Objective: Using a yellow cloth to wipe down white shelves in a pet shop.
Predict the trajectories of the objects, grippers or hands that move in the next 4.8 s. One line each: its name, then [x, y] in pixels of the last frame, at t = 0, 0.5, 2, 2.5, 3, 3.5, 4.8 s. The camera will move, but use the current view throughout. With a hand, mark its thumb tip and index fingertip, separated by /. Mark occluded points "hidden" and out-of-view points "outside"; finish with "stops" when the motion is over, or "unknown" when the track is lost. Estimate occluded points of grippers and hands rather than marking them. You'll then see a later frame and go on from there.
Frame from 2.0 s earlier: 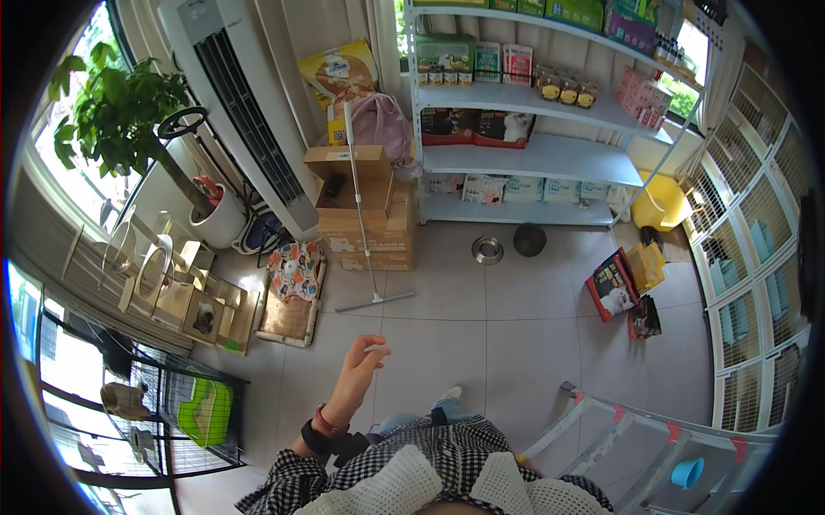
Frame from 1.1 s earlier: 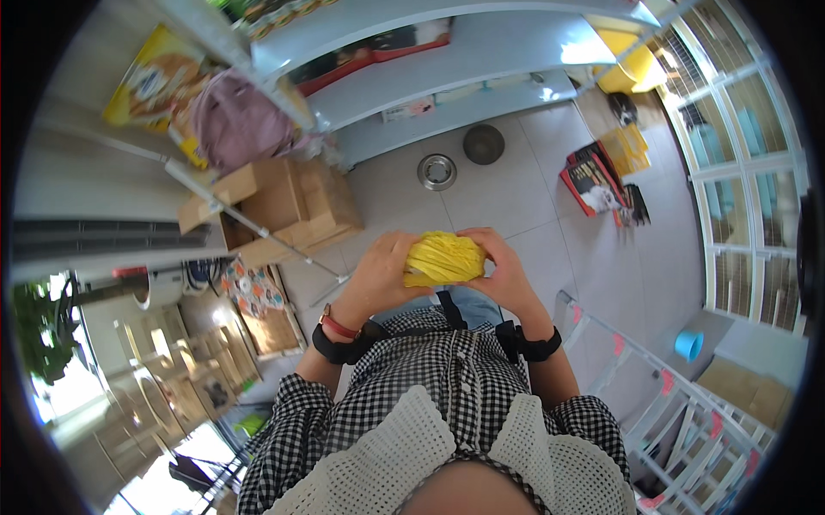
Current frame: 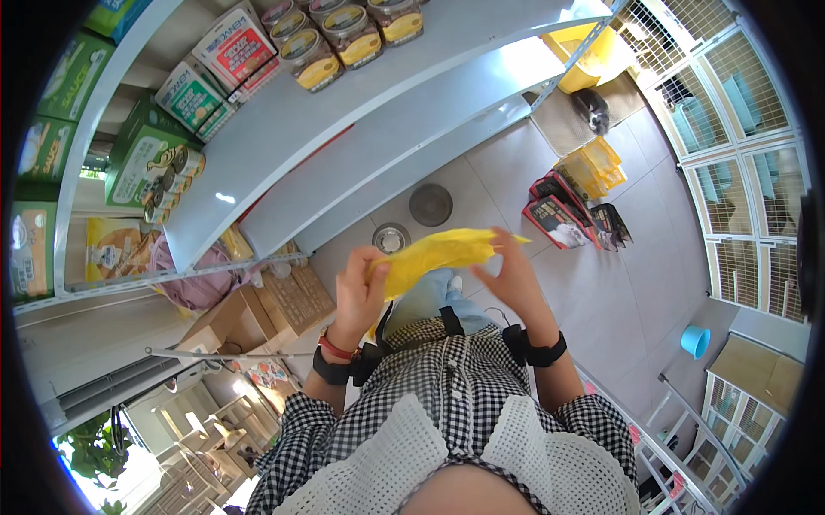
yellow cloth: [438, 254] [396, 251] [432, 119] stops
red and black food bags with white cat picture: [329, 142] [329, 142] [329, 142] [329, 142] [329, 142] [299, 115] [323, 130]
left hand: [384, 262]/[381, 260] [395, 256]/[376, 239] [434, 279]/[422, 285] [463, 295]/[455, 300] [506, 285]/[502, 285] [531, 287]/[528, 288] [453, 306]/[445, 310]
right hand: [473, 266]/[493, 232] [416, 259]/[419, 245] [455, 162]/[445, 151] [380, 116]/[382, 97] [288, 101]/[285, 75] [283, 76]/[267, 59] [328, 108]/[339, 97]

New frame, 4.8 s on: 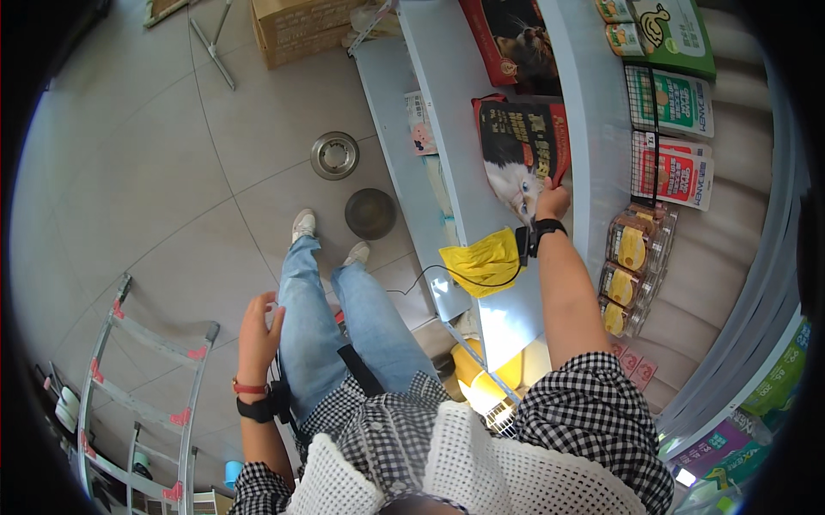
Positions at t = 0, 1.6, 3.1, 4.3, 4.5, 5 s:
red and black food bags with white cat picture: [522, 151] [492, 179] [346, 304] [327, 320] [326, 311] [326, 311]
left hand: [281, 310]/[274, 296] [468, 202]/[483, 198] [316, 296]/[323, 300] [328, 269]/[346, 272] [326, 224]/[336, 224] [115, 218]/[119, 202]
right hand: [547, 175]/[551, 190] [514, 232]/[527, 211] [325, 344]/[325, 333] [290, 335]/[315, 340] [270, 366]/[290, 367] [286, 399]/[285, 402]

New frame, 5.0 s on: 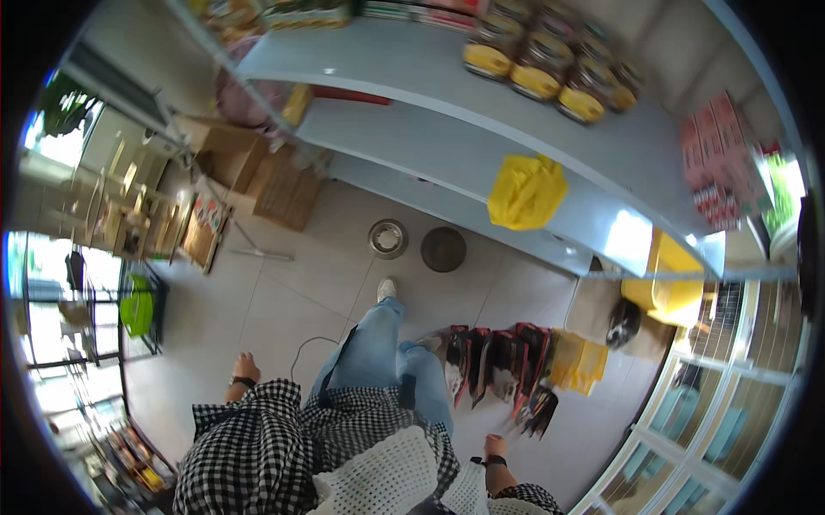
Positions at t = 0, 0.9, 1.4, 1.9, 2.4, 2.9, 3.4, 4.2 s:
red and black food bags with tabby cat picture: [351, 95] [351, 95] [351, 62] [357, 54] [346, 72] [347, 113] [362, 127] [352, 150]
left hand: [253, 363]/[251, 354] [284, 377]/[285, 376] [334, 388]/[335, 384] [339, 393]/[339, 391] [305, 353]/[305, 350] [283, 149]/[274, 135] [305, 119]/[304, 119] [309, 153]/[310, 150]
right hand: [485, 438]/[486, 441] [446, 181]/[449, 184] [372, 37]/[392, 18] [384, 33]/[397, 24] [376, 70]/[381, 67] [361, 111]/[367, 110] [368, 135]/[367, 129] [346, 157]/[345, 153]

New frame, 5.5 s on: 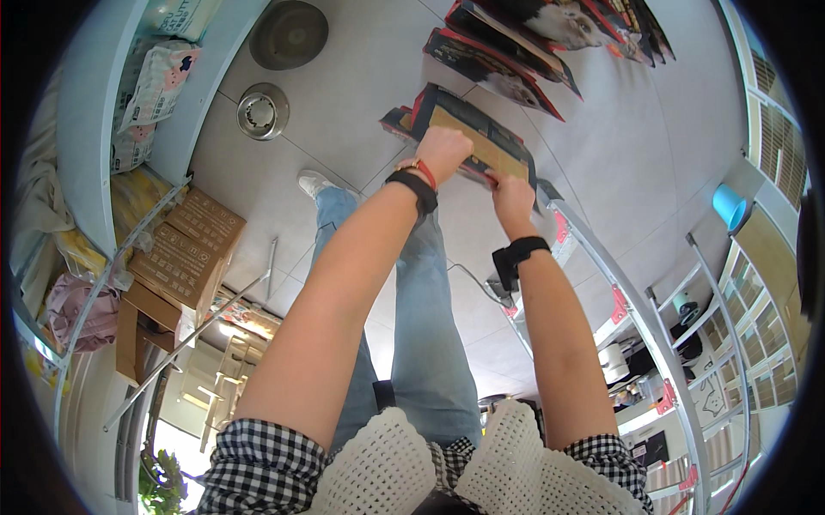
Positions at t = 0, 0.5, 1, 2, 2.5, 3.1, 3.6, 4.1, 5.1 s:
yellow cloth: hidden hidden hidden hidden hidden hidden hidden [105, 113] [114, 34]
red and black food bags with tabby cat picture: [464, 139] [464, 119] [466, 102] [466, 102] [466, 102] [466, 102] [466, 102] hidden hidden
left hand: [458, 155]/[456, 157] [395, 153]/[416, 130] [338, 194]/[338, 180] [317, 335]/[319, 334] [199, 319]/[206, 317] [90, 231]/[83, 235] [95, 203]/[85, 213] [92, 205]/[84, 219] [100, 214]/[94, 220]
right hand: [492, 183]/[487, 175] [500, 149]/[493, 138] [479, 212]/[477, 206] [512, 226]/[518, 229] [311, 214]/[316, 204] unknown

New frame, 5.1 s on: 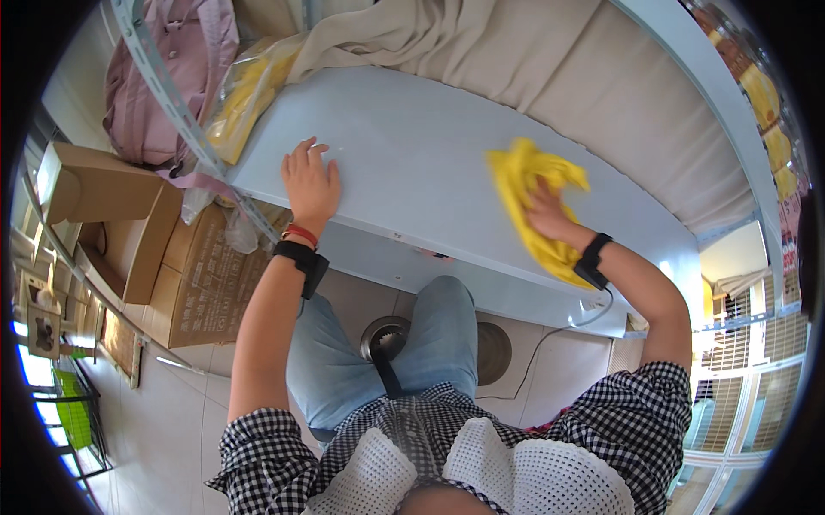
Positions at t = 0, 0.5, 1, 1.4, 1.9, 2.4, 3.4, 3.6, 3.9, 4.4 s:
yellow cloth: [541, 206] [362, 116] [550, 140] [614, 214] [358, 148] [604, 191] [500, 215] [617, 229] [644, 268] [376, 185]
left hand: [326, 166]/[320, 152] [331, 166]/[326, 146] [328, 170]/[324, 148] [337, 167]/[332, 144] [325, 167]/[322, 146] [316, 167]/[314, 148] [318, 165]/[311, 150] [317, 166]/[312, 148] [320, 188]/[326, 178] [258, 344]/[248, 338]
right hand: [517, 213]/[516, 187] [351, 130]/[353, 101] [548, 157]/[544, 143] [604, 230]/[613, 211] [349, 167]/[341, 134] [606, 220]/[608, 203] [523, 244]/[521, 219] [619, 261]/[625, 248] [621, 287]/[629, 267] [375, 223]/[363, 178]

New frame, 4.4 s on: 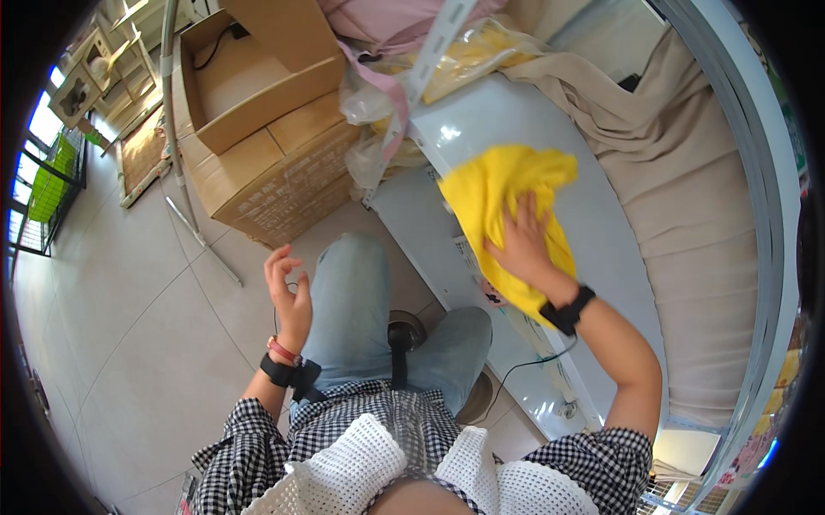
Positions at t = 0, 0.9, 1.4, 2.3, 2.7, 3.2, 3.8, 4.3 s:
yellow cloth: [511, 216] [584, 308] [537, 265] [484, 152] [625, 306] [583, 253] [525, 111] [636, 347]
left hand: [303, 274]/[300, 264] [392, 263]/[396, 248] [367, 272]/[370, 257] [397, 244]/[406, 229] [459, 128]/[461, 114] [471, 129]/[471, 120] [459, 129]/[464, 121] [458, 125]/[467, 118]
right hand: [486, 245]/[504, 202] [590, 348]/[603, 323] [530, 291]/[545, 249] [497, 181]/[504, 150] [614, 339]/[625, 327] [561, 273]/[574, 244] [520, 116]/[526, 99] [626, 365]/[636, 372]

